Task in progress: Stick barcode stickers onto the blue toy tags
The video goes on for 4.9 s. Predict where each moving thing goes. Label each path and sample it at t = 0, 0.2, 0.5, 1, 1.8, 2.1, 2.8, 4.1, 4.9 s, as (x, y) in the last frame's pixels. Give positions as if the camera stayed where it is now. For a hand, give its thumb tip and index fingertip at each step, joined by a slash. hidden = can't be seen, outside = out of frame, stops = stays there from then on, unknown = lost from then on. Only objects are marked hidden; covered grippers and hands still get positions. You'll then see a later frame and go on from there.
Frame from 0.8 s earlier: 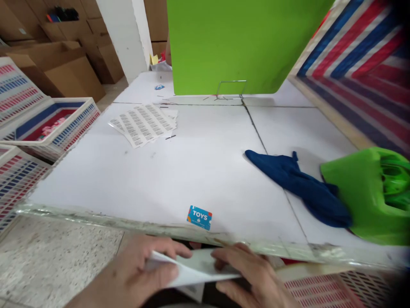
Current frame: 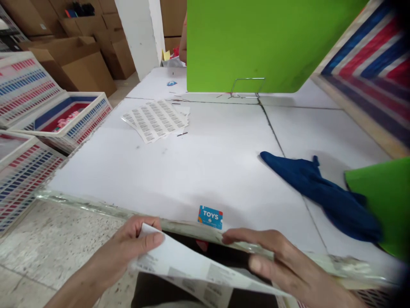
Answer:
barcode sticker sheet: (205, 269) (200, 257) (198, 247) (202, 249) (205, 252) (203, 253) (202, 252) (202, 249) (199, 247)
left hand: (168, 238)/(157, 251) (165, 225)/(158, 233) (172, 221)/(175, 203) (202, 231)/(203, 248) (205, 241)/(222, 245) (204, 236)/(201, 256) (203, 236)/(207, 247) (199, 231)/(199, 246) (203, 229)/(202, 243)
right hand: (243, 255)/(225, 236) (249, 259)/(229, 254) (231, 242)/(227, 255) (221, 244)/(208, 240) (217, 242)/(213, 250) (218, 242)/(214, 255) (215, 244)/(211, 246) (227, 247)/(220, 241) (229, 245)/(218, 237)

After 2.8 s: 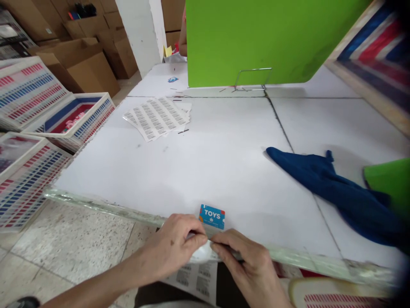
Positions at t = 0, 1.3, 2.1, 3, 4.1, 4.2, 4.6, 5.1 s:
barcode sticker sheet: (201, 253) (199, 250) (197, 248) (193, 253) (177, 242) stops
white barcode sticker: hidden (215, 249) (210, 243) (213, 245) (211, 219) stops
left hand: (201, 237)/(205, 248) (198, 231)/(197, 248) (201, 230)/(201, 244) (196, 232)/(201, 240) (190, 251)/(200, 255) (189, 249)/(199, 253) stops
right hand: (214, 245)/(210, 247) (226, 249)/(219, 242) (229, 247)/(217, 238) (232, 253)/(217, 247) (218, 215)/(217, 218) stops

